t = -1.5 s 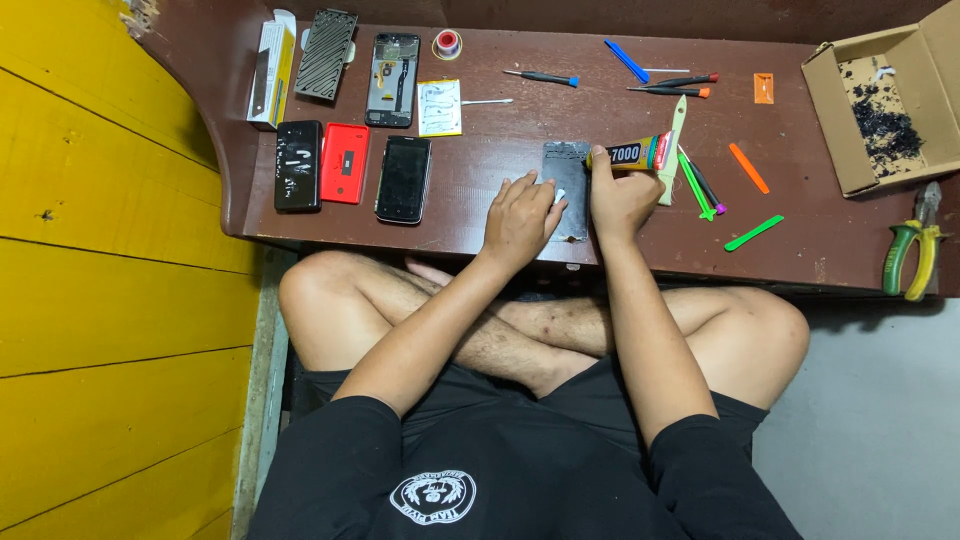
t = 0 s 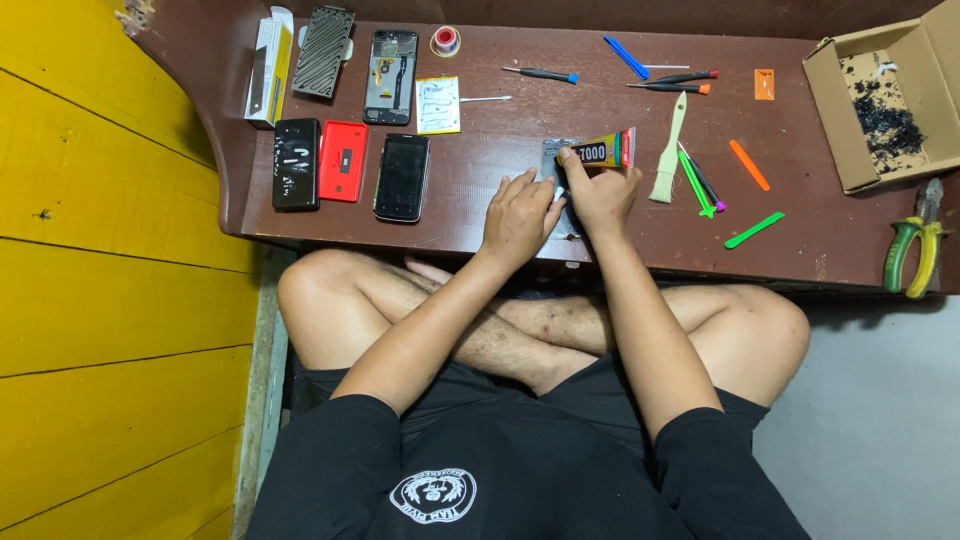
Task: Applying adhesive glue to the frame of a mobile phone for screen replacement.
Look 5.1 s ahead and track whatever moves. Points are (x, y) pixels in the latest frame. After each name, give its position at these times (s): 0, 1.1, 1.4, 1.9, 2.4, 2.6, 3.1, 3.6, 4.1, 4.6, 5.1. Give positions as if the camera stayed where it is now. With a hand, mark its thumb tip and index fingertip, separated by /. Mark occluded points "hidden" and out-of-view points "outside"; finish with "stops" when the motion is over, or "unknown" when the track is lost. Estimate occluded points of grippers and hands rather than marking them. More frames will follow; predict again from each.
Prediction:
T-7000 glue tube: (598, 152) (590, 154) (593, 154) (602, 153) (611, 152) (618, 152) (627, 153) (636, 152) (637, 152) (635, 154) (624, 154)
right hand: (570, 157)/(586, 160) (558, 155)/(572, 157) (561, 156)/(577, 158) (573, 158)/(587, 162) (580, 150)/(594, 154) (586, 153)/(599, 157) (598, 153)/(610, 159) (601, 152)/(612, 163) (601, 154)/(614, 164) (601, 155)/(615, 164) (592, 157)/(607, 161)

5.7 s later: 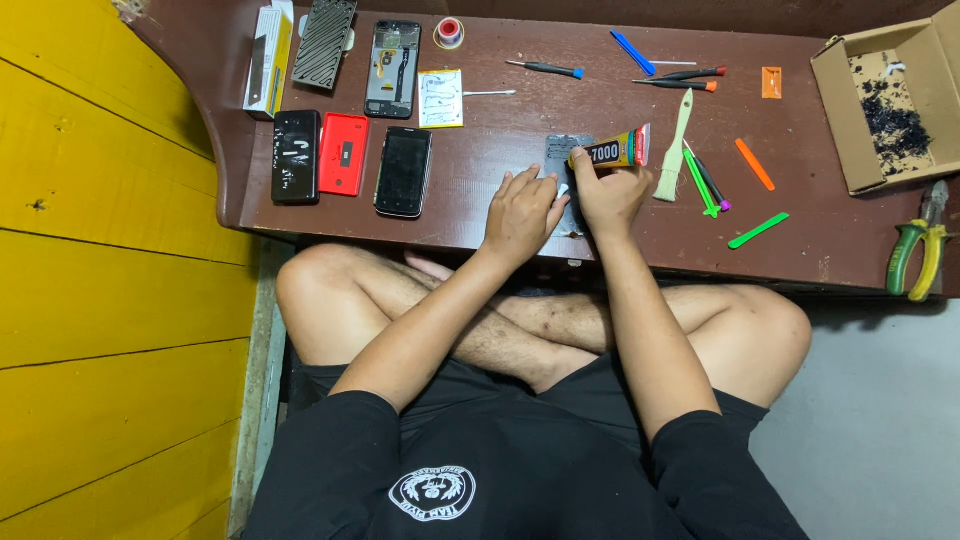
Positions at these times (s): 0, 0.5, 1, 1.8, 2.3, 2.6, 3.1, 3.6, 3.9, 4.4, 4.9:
T-7000 glue tube: (612, 152) (602, 152) (598, 153) (594, 155) (601, 155) (609, 154) (618, 151) (629, 151) (636, 151) stops
small white glue cap: (562, 189) (562, 188) (494, 158) (469, 172) stops
left hand: (565, 196)/(554, 188) (565, 197)/(555, 189) (494, 169)/(488, 163) (550, 203)/(537, 195) stops
right hand: (580, 151)/(595, 154) (573, 160)/(589, 162) (570, 165)/(588, 166) (562, 159)/(579, 160) (569, 163)/(587, 166) (577, 157)/(596, 159) (587, 152)/(600, 159) (595, 155)/(611, 160) (600, 154)/(615, 161) stops

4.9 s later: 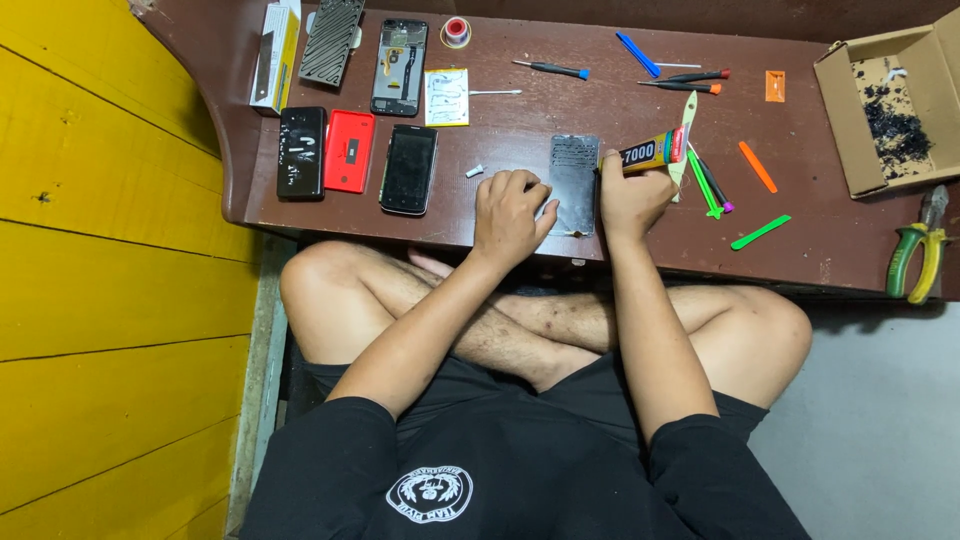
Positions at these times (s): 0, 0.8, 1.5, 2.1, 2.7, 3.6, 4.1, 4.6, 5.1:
T-7000 glue tube: (645, 153) (634, 154) (631, 152) (612, 156) (603, 157) (609, 156) (600, 160) (600, 161) (608, 157)
right hand: (612, 156)/(624, 165) (604, 158)/(619, 163) (599, 158)/(614, 162) (579, 165)/(598, 165) (570, 161)/(586, 167) (579, 162)/(594, 165) (562, 165)/(582, 168) (566, 165)/(583, 166) (577, 162)/(594, 164)

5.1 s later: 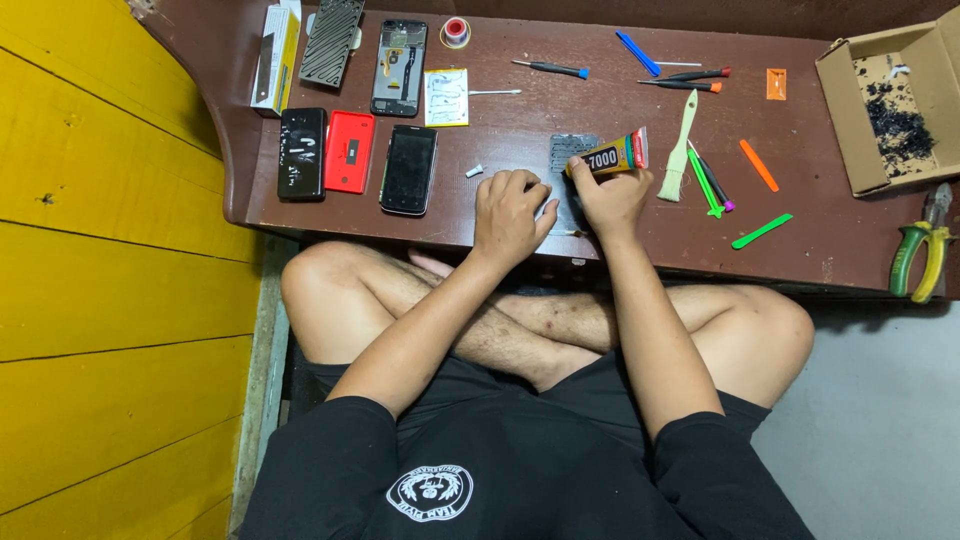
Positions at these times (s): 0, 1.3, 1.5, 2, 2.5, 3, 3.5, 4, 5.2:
T-7000 glue tube: (609, 156) (639, 155) (645, 156) (647, 157) (644, 158) (636, 158) (623, 159) (608, 163) (600, 166)
right hand: (578, 161)/(595, 163) (605, 159)/(618, 166) (609, 158)/(622, 168) (613, 161)/(624, 170) (611, 159)/(622, 170) (603, 163)/(617, 168) (592, 163)/(606, 166) (575, 169)/(591, 172) (560, 167)/(578, 172)

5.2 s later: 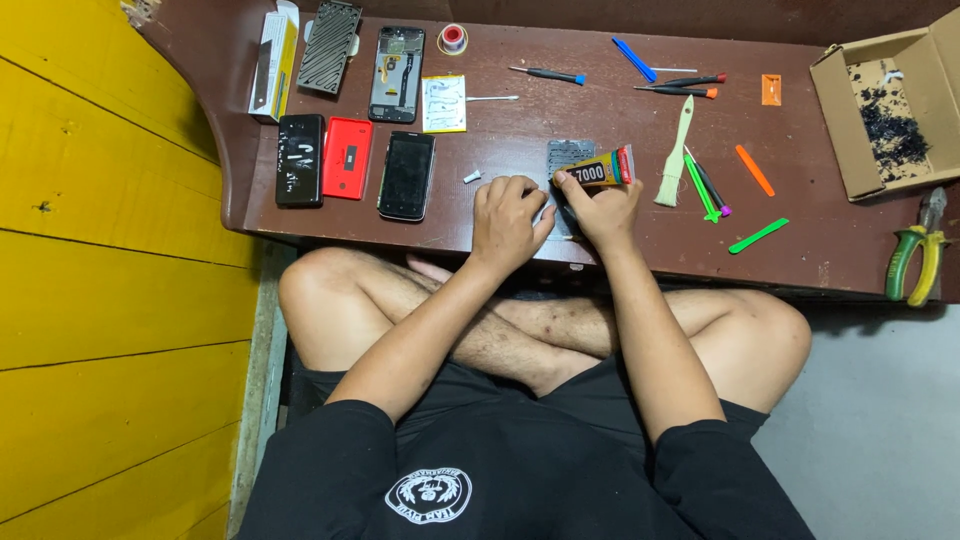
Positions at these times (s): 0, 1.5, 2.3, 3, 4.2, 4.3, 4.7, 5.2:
T-7000 glue tube: (597, 171) (621, 167) (640, 164) (642, 166) (616, 170) (612, 170) (602, 173) (594, 177)
right hand: (558, 172)/(575, 177) (588, 170)/(600, 175) (608, 168)/(617, 178) (612, 170)/(619, 180) (584, 173)/(596, 179) (581, 174)/(594, 179) (568, 176)/(583, 181) (556, 180)/(576, 183)

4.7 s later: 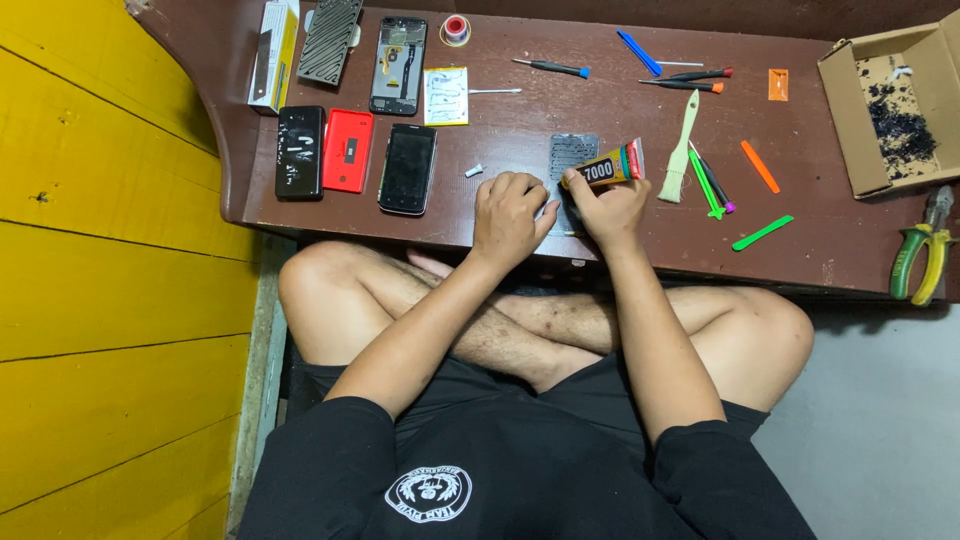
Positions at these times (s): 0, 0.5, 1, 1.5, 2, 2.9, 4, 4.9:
T-7000 glue tube: (606, 168) (598, 172) (609, 168) (617, 173) (634, 176) (645, 179) (610, 178) (600, 181)
right hand: (571, 171)/(587, 176) (560, 174)/(579, 178) (574, 175)/(590, 180) (581, 179)/(594, 180) (599, 182)/(611, 183) (612, 182)/(621, 187) (580, 181)/(592, 186) (570, 185)/(583, 188)

